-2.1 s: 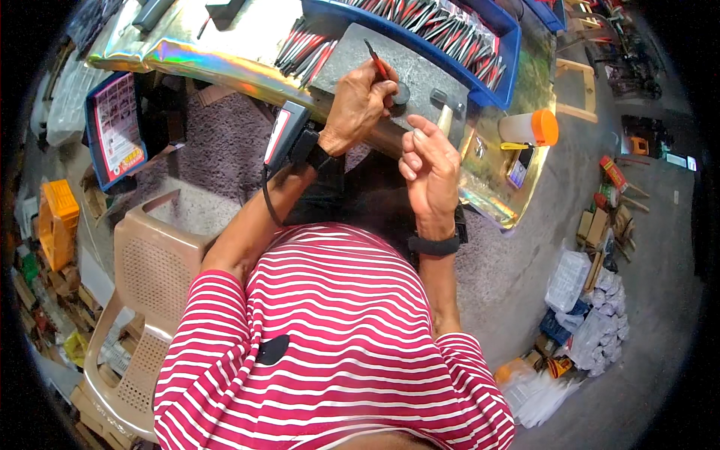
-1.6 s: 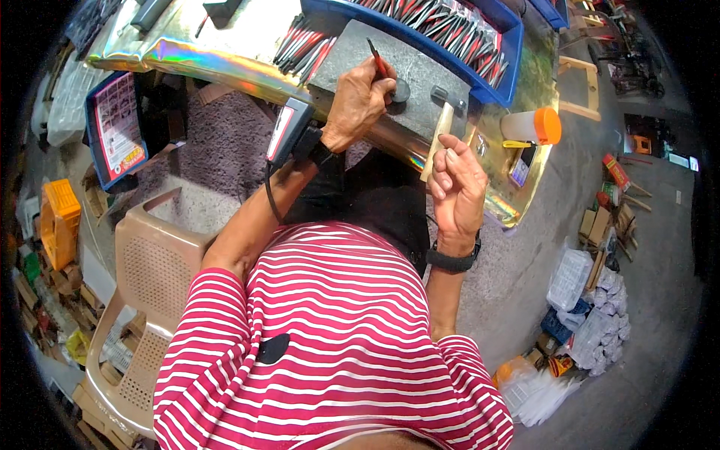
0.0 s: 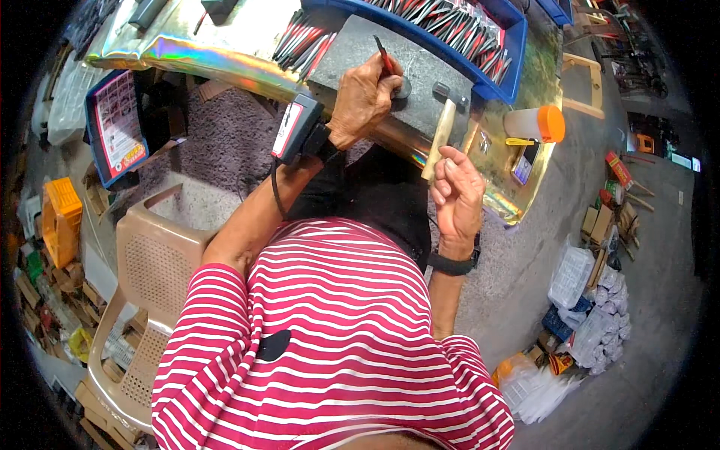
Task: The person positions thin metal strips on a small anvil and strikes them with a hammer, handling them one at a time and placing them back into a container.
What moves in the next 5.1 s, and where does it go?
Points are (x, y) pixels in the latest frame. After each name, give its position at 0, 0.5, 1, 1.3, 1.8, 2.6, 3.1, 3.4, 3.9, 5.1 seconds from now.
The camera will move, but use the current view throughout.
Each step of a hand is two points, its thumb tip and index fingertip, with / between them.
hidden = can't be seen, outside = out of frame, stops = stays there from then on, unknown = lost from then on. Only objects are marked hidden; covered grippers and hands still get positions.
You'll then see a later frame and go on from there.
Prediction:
thin red and black metal strip: (386, 61) (394, 65) (401, 70) (407, 68) (417, 77) stops
left hand: (397, 78)/(395, 75) (401, 79)/(399, 73) (400, 81)/(404, 74) (403, 82)/(403, 76) (406, 87)/(409, 82) (400, 89)/(410, 77) stops
right hand: (452, 162)/(445, 149) (449, 165)/(444, 153) (449, 165)/(444, 154) (446, 165)/(440, 153) (444, 165)/(439, 153) (448, 158)/(445, 146) (450, 157)/(447, 147) (448, 158)/(446, 148) (445, 158)/(442, 148) (437, 155)/(433, 145)

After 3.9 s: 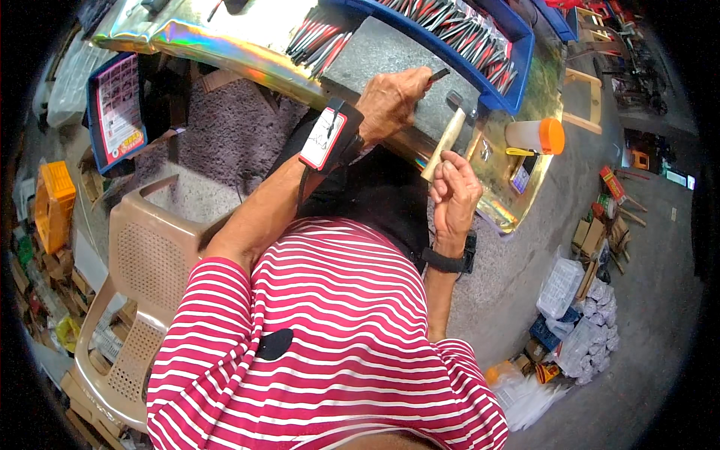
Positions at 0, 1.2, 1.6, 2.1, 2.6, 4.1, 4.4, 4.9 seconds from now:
right hand: (449, 163)/(446, 153) (442, 160)/(438, 149) (438, 158)/(435, 147) (437, 155)/(433, 145) (437, 157)/(434, 147) (437, 156)/(433, 146) (437, 156)/(432, 146) (446, 149)/(435, 144)

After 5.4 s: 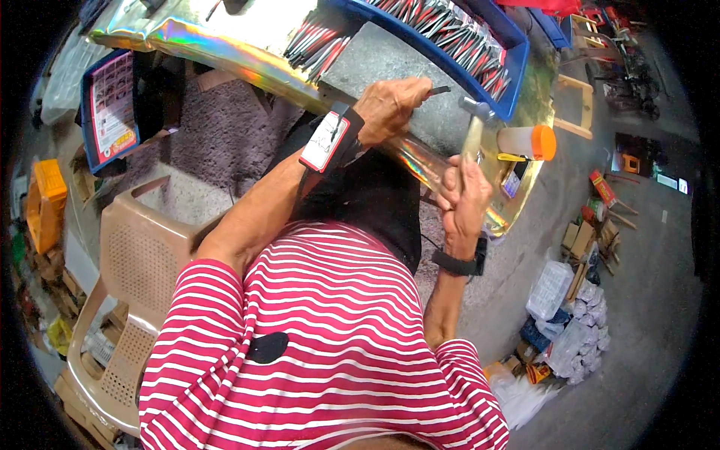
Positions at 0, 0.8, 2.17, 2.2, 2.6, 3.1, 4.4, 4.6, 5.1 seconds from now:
wooden-handled hammer: (472, 137) (598, 180) (436, 126) (435, 125) (431, 126) (429, 132) stops
thin red and black metal strip: (429, 93) (431, 95) (431, 95) (430, 94) (402, 2) hidden hidden hidden hidden
left hand: (416, 101)/(421, 94) (414, 103)/(420, 95) (417, 108)/(423, 97) (417, 108)/(422, 96) (395, 22)/(401, 16) outside (312, 39)/(310, 33) stops
right hand: (468, 159)/(454, 161) (562, 184)/(555, 163) (437, 134)/(420, 143) (437, 134)/(419, 143) (428, 144)/(414, 157) (428, 154)/(426, 163) (470, 159)/(469, 157) stops

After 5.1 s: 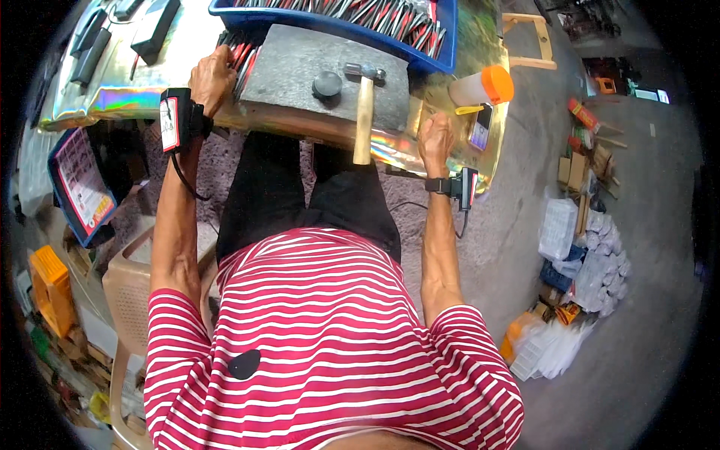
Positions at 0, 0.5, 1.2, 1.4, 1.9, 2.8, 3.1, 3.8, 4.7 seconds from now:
thin red and black metal strip: hidden hidden (238, 53) (240, 55) (260, 52) (315, 66) (307, 66) (304, 70) (297, 63)
left hand: (230, 65)/(228, 60) (229, 65)/(229, 53) (231, 71)/(242, 51) (235, 80)/(247, 57) (275, 80)/(275, 63) (323, 75)/(328, 71) (310, 72)/(320, 65) (309, 76)/(322, 65) (323, 78)/(323, 74)
right hand: (427, 120)/(434, 120) (437, 115)/(435, 124) (430, 117)/(428, 117) (413, 116)/(412, 116) (406, 115)/(407, 106) (374, 83)/(367, 76) (352, 85)/(343, 76) (348, 88)/(344, 78) (342, 94)/(348, 85)

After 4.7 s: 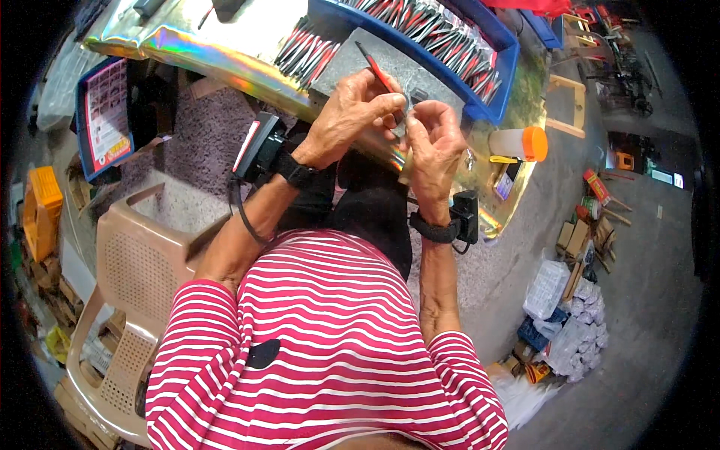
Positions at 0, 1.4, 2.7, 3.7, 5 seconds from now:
wooden-handled hammer: (411, 141) (423, 119) (425, 131) (498, 126) (429, 125)
thin red and black metal strip: (380, 74) (388, 74) (408, 88) (417, 101) (407, 79)
left hand: (402, 97)/(400, 93) (395, 89)/(394, 87) (396, 104)/(404, 90) (403, 108)/(408, 101) (401, 94)/(407, 76)
right hand: (410, 117)/(417, 110) (422, 150)/(425, 154) (416, 144)/(412, 146) (493, 167)/(504, 152) (430, 136)/(431, 119)

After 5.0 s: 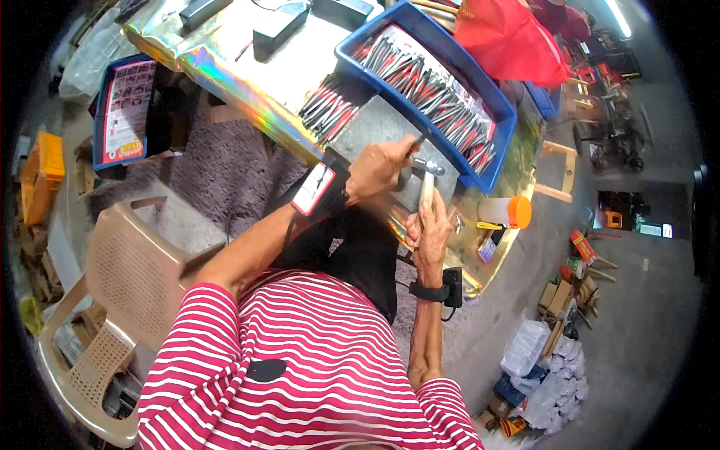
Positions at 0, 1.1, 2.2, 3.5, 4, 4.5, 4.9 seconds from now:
thin red and black metal strip: hidden hidden hidden (341, 100) (368, 124) (398, 152) (406, 166)
left hand: (406, 161)/(413, 146) (340, 62)/(341, 57) (318, 104)/(321, 89) (336, 112)/(342, 100) (371, 142)/(376, 133) (407, 169)/(410, 163) (408, 176)/(418, 169)
right hand: (426, 202)/(429, 186) (427, 201)/(431, 198) (454, 225)/(452, 224) (450, 223)/(456, 225) (449, 229)/(452, 233) (457, 209)/(459, 201) (428, 204)/(427, 192)

